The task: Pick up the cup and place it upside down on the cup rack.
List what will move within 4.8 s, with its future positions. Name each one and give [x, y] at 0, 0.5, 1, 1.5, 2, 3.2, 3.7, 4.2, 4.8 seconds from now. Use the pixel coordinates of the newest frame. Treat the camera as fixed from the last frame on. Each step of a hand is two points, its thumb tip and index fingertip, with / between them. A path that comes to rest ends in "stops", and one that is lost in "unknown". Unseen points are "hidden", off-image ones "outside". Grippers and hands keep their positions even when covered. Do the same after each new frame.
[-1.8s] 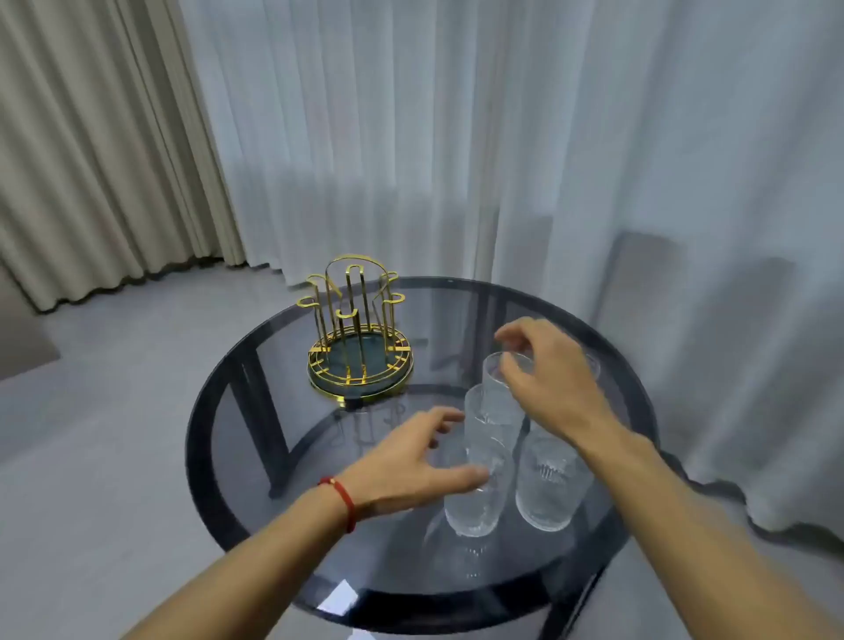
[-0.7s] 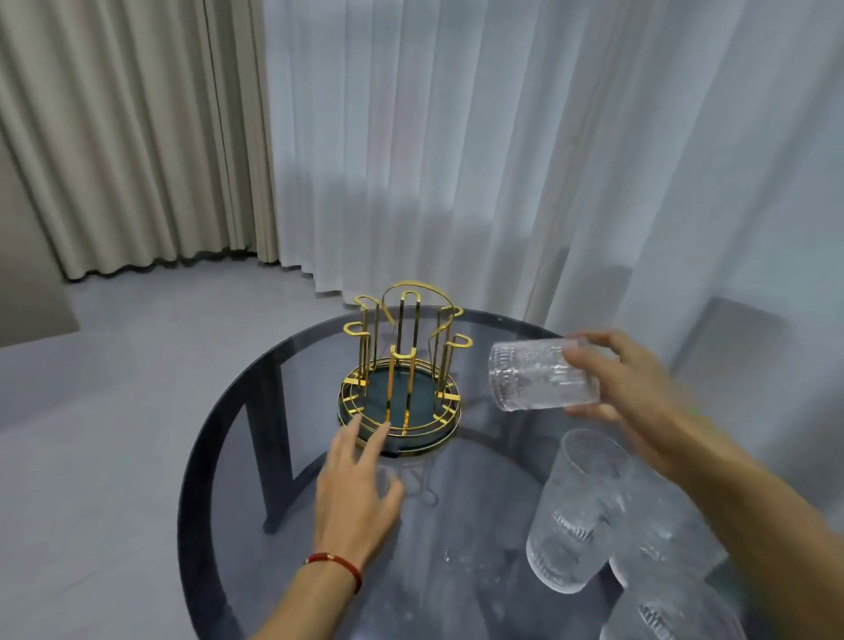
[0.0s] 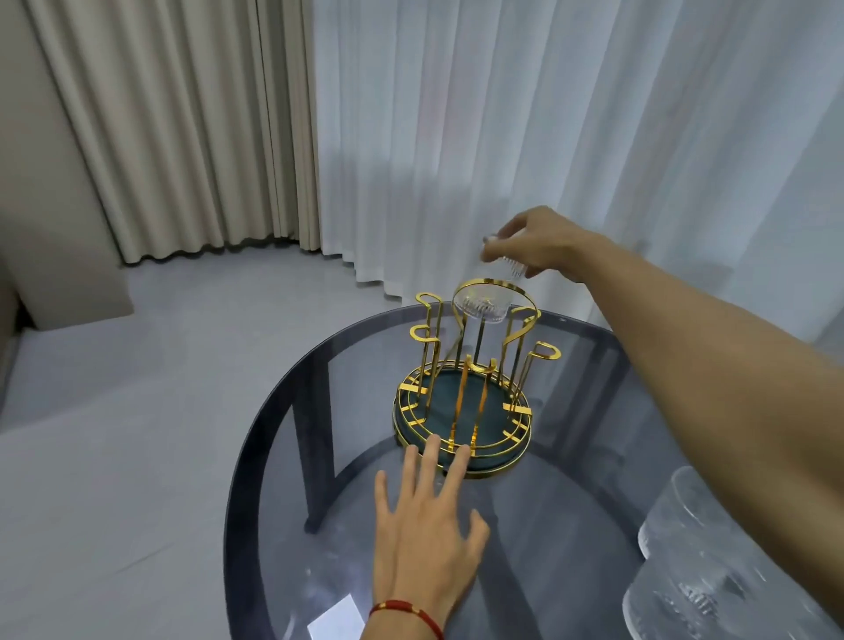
clear ribbed glass cup: [491, 281] [475, 323] stops
clear ribbed glass cup: outside outside outside outside outside [613, 297] [546, 302] [526, 340] [531, 352]
left hand: [477, 502]/[463, 434] [481, 499]/[464, 434] [477, 501]/[461, 437] [593, 573]/[585, 508] outside [503, 518]/[475, 450] [499, 513]/[472, 447] stops
right hand: [478, 254]/[496, 248] [472, 322]/[458, 288] [551, 284]/[547, 245] outside outside [625, 265]/[659, 253] [531, 281]/[553, 261] [524, 337]/[516, 304] [693, 393]/[658, 372]

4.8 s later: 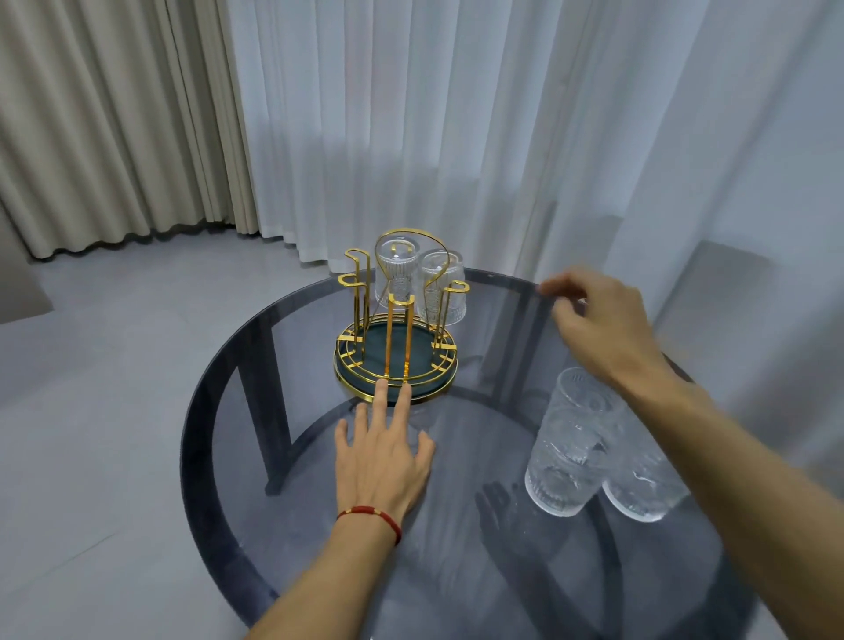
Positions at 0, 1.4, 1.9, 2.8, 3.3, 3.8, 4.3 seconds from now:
clear ribbed glass cup: [568, 467] [485, 441] [517, 330] [352, 249] [356, 284] stops
clear ribbed glass cup: [646, 480] [646, 480] [646, 480] [646, 480] [646, 480] [646, 480] [704, 471]
left hand: [425, 427]/[404, 379] [476, 458]/[464, 403] [432, 431]/[407, 374] [430, 437]/[412, 380] [428, 433]/[413, 380] [429, 438]/[415, 386] [478, 451]/[455, 397]
right hand: [562, 303]/[539, 291] [516, 418]/[502, 402] [525, 315]/[567, 275] [333, 228]/[363, 200] [343, 275]/[352, 234] [397, 319]/[383, 285] [606, 445]/[693, 411]

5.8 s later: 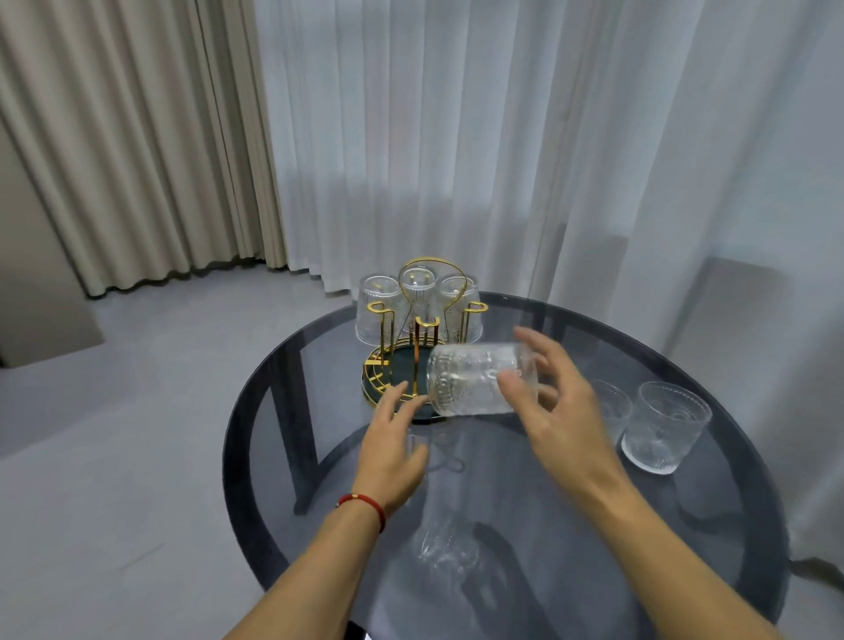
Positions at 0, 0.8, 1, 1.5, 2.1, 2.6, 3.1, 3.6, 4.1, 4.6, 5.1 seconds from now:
clear ribbed glass cup: [483, 379] [377, 318] [378, 331] [381, 339] stops
clear ribbed glass cup: [607, 412] [607, 412] [607, 412] [607, 412] [607, 412] [608, 424] [555, 425] [540, 350] [482, 304] [468, 334] [478, 347]
left hand: [420, 440]/[425, 392] [439, 444]/[430, 407] [438, 444]/[430, 409] [433, 439]/[433, 410] [474, 441]/[472, 406] [631, 427]/[572, 369] [543, 400]/[516, 385] [463, 439]/[439, 393] [464, 440]/[437, 394] [463, 441]/[437, 396] [459, 448]/[438, 399]
right hand: [499, 367]/[512, 328] [367, 298]/[385, 269] [364, 312]/[382, 287] [378, 332]/[391, 298] [575, 440]/[574, 429] [630, 466]/[631, 456] [578, 409]/[525, 435] [549, 333]/[574, 308] [472, 291]/[501, 259] [451, 320]/[484, 290] [525, 412]/[546, 367]

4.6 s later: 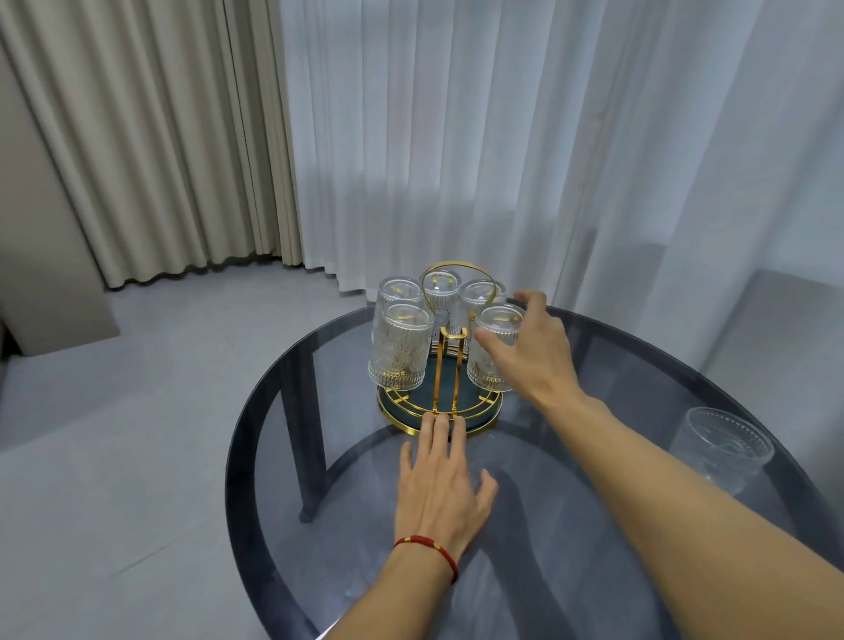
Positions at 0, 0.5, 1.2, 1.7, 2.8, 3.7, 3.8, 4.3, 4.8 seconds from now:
clear ribbed glass cup: [496, 347] [508, 363] [508, 363] [508, 363] [508, 363] [508, 363] [508, 363] [510, 369] [516, 370]
clear ribbed glass cup: [719, 453] [719, 453] [690, 454] [533, 452] [459, 336] [447, 381] stops
left hand: [484, 463]/[456, 411] [479, 470]/[458, 415] [569, 481]/[549, 432] [533, 426]/[528, 422] [476, 460]/[455, 409] [475, 478]/[454, 424] [476, 478]/[452, 421] [472, 480]/[453, 427] [470, 480]/[452, 431]
right hand: [476, 329]/[513, 298] [556, 436]/[580, 386] [654, 468]/[723, 445] [549, 477]/[559, 421] [439, 317]/[463, 274] [540, 347]/[550, 319] [534, 369]/[559, 332] [487, 361]/[511, 322] [505, 360]/[528, 322]

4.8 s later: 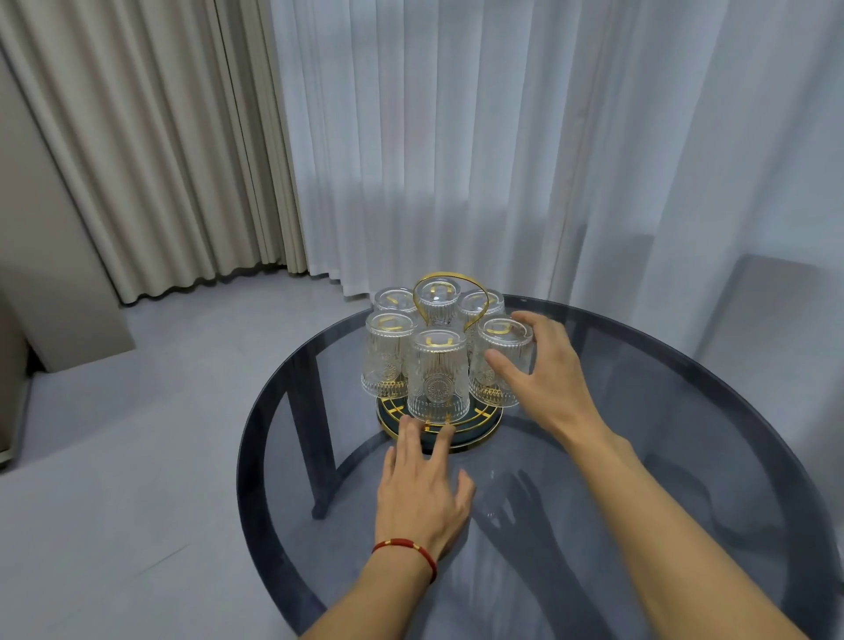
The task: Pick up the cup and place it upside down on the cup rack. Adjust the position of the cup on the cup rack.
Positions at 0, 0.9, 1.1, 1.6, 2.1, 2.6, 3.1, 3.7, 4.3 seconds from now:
right hand: [491, 353]/[512, 316] [511, 306]/[511, 275] [495, 266]/[503, 254] [499, 259]/[477, 295] [499, 267]/[483, 294] [509, 252]/[496, 277] [432, 233]/[429, 295] [424, 233]/[433, 288] [417, 230]/[429, 289]

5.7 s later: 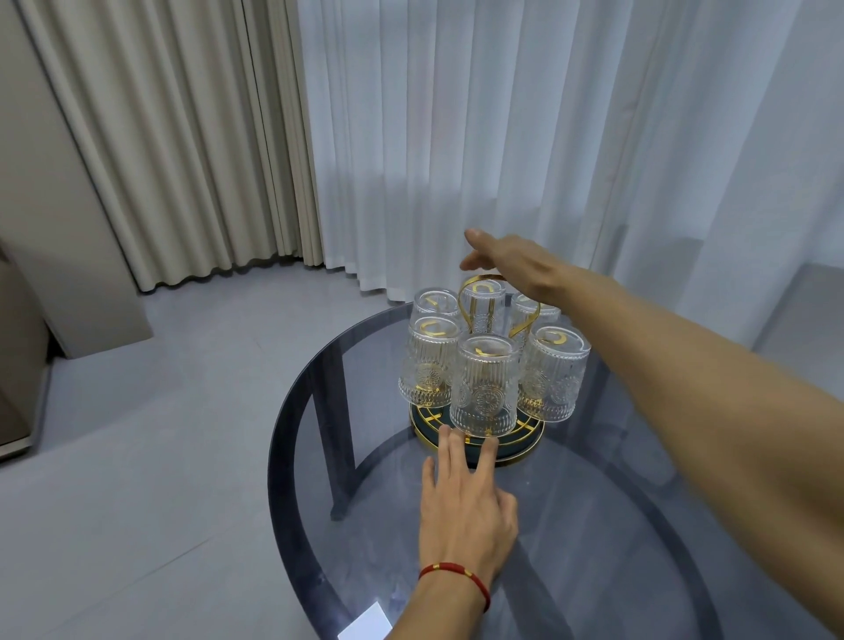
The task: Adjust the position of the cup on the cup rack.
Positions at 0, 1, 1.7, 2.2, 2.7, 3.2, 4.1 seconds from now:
right hand: [468, 229]/[462, 271] [406, 251]/[427, 299] [445, 331]/[465, 316] [410, 356]/[459, 349] [415, 363]/[452, 330] [471, 361]/[488, 329] [473, 388]/[485, 338]

